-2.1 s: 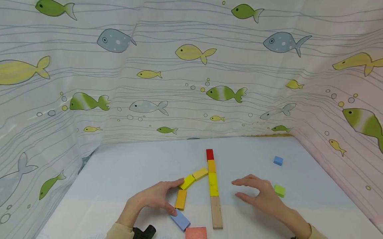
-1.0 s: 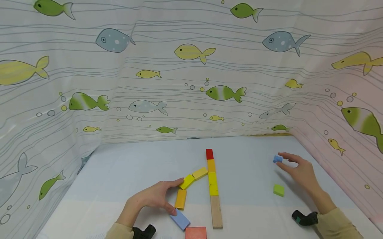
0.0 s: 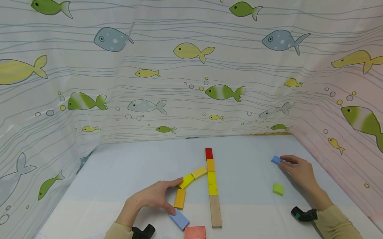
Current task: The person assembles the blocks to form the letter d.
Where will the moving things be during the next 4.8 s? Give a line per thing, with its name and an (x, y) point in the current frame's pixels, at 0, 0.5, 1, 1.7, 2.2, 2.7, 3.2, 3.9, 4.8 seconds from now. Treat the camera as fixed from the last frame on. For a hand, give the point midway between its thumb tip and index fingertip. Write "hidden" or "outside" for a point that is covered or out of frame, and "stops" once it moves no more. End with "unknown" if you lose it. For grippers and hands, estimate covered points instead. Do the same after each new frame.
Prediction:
small blue square block: (276, 160) (276, 160) (276, 160) (272, 159) (255, 163) (244, 171) (234, 180) (222, 200) (212, 225)
right hand: (279, 161) (279, 161) (279, 162) (275, 160) (257, 165) (245, 172) (235, 183) (223, 202) (211, 227)

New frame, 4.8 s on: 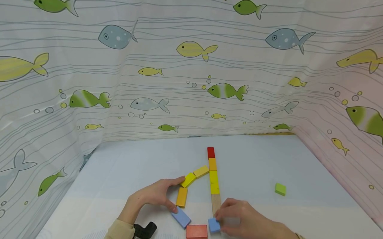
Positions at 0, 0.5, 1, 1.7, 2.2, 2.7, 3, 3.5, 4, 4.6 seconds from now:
right hand: (213, 227) (213, 235) (211, 237) (209, 234) (208, 233) (220, 216) (237, 200) (260, 183) (267, 183) (270, 186)

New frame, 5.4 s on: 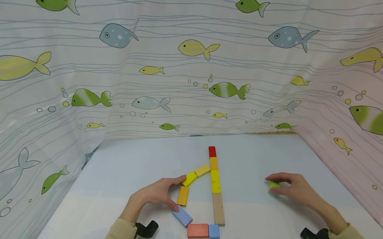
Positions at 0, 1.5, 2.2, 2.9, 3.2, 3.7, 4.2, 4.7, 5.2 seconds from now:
small green square block: (274, 187) (238, 215) (237, 222) (230, 227) (229, 231) (225, 231) (223, 231) (220, 231) (220, 231)
right hand: (265, 185) (229, 218) (232, 224) (228, 229) (226, 232) (223, 231) (222, 231) (220, 233) (217, 229)

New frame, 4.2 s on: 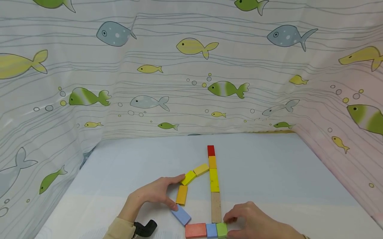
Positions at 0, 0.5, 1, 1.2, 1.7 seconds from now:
right hand: (220, 230) (219, 232) (215, 228) stops

